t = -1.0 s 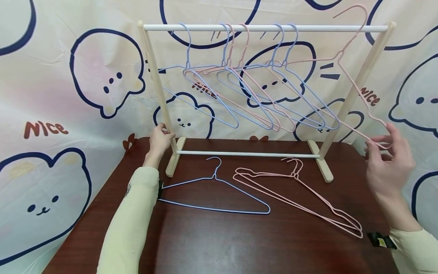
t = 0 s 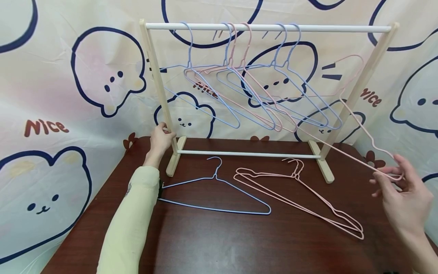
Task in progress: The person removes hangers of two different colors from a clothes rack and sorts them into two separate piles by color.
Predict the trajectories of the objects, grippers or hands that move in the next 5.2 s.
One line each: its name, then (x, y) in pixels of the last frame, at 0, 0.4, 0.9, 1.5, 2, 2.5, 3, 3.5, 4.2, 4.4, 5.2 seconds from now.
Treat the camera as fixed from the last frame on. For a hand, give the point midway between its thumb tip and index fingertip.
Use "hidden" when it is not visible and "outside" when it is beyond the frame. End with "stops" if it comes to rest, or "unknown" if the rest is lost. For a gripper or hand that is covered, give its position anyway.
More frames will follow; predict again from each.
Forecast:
pink wire hanger: (339, 126) (334, 140) (321, 159) (308, 175) (302, 185) (301, 191) (299, 197) stops
right hand: (379, 164) (377, 176) (370, 192) (358, 206) (352, 212) (353, 214) (351, 217) (345, 198) (331, 168) (333, 158) (334, 125)

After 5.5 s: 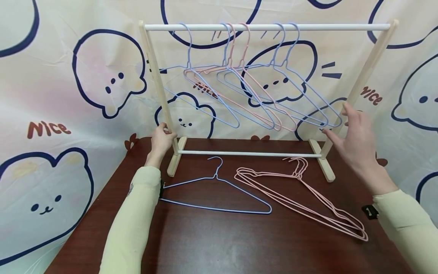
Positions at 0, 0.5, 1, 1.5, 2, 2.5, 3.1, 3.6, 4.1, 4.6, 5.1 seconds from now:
blue wire hanger: (289, 92) (288, 92) (291, 89) (307, 81) (314, 93) (313, 109) (299, 132) (283, 145) (261, 159) (235, 173) (220, 183)
right hand: (330, 118) (327, 115) (331, 115) (345, 119) (351, 130) (354, 145) (341, 163) (329, 175) (308, 183) (281, 187) (263, 190)

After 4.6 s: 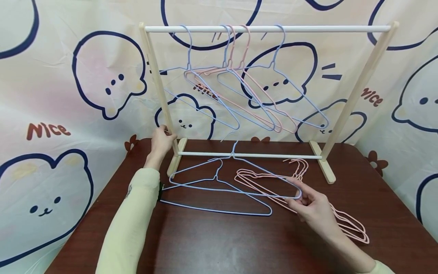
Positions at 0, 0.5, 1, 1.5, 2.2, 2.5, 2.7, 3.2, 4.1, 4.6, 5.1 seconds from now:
blue wire hanger: (235, 175) (221, 185) (214, 193) stops
blue wire hanger: (276, 94) (276, 94) (276, 94) (276, 94) (276, 94) (276, 94) (276, 94) (276, 94) (276, 95) (274, 94) (283, 86)
right hand: (282, 189) (263, 192) (256, 201) (259, 201) (286, 165) (301, 147) (305, 140) (315, 124) (308, 115) (308, 115) (316, 117)

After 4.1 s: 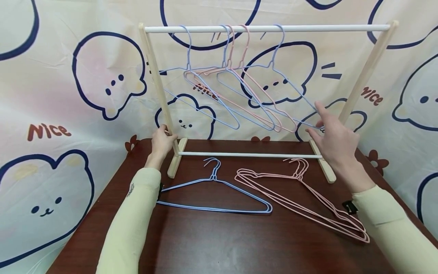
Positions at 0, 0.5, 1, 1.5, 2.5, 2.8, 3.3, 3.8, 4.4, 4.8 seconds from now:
blue wire hanger: (275, 94) (273, 94) (283, 86) (295, 91) (278, 133) (265, 145) (244, 163) (223, 182) (217, 191) (220, 193)
right hand: (308, 115) (308, 115) (315, 116) (325, 125) (309, 160) (299, 168) (281, 181) (263, 194) (255, 200) (262, 199)

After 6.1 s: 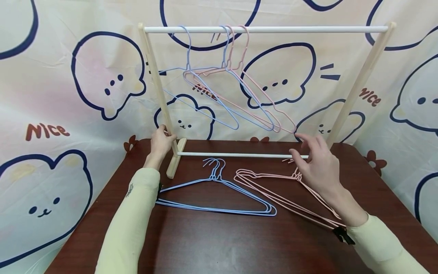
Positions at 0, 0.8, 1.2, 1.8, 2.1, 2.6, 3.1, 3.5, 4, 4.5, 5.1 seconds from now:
pink wire hanger: (246, 97) (246, 97) (245, 98) (246, 98) (245, 98) (253, 87) (269, 85) (283, 90) (303, 109) (308, 138) (306, 164)
right hand: (290, 143) (287, 122) (281, 122) (284, 121) (285, 121) (295, 119) (313, 125) (330, 133) (346, 152) (353, 177) (359, 199)

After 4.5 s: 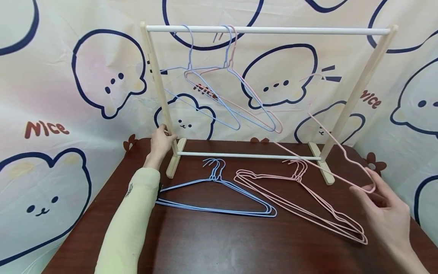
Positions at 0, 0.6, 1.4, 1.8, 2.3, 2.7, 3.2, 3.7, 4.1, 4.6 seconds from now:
pink wire hanger: (309, 139) (307, 165) (303, 185) (302, 193) (300, 196) stops
right hand: (354, 179) (360, 201) (357, 212) (357, 219) (353, 227) (348, 214) (330, 192) (314, 164) (299, 150) (280, 134)

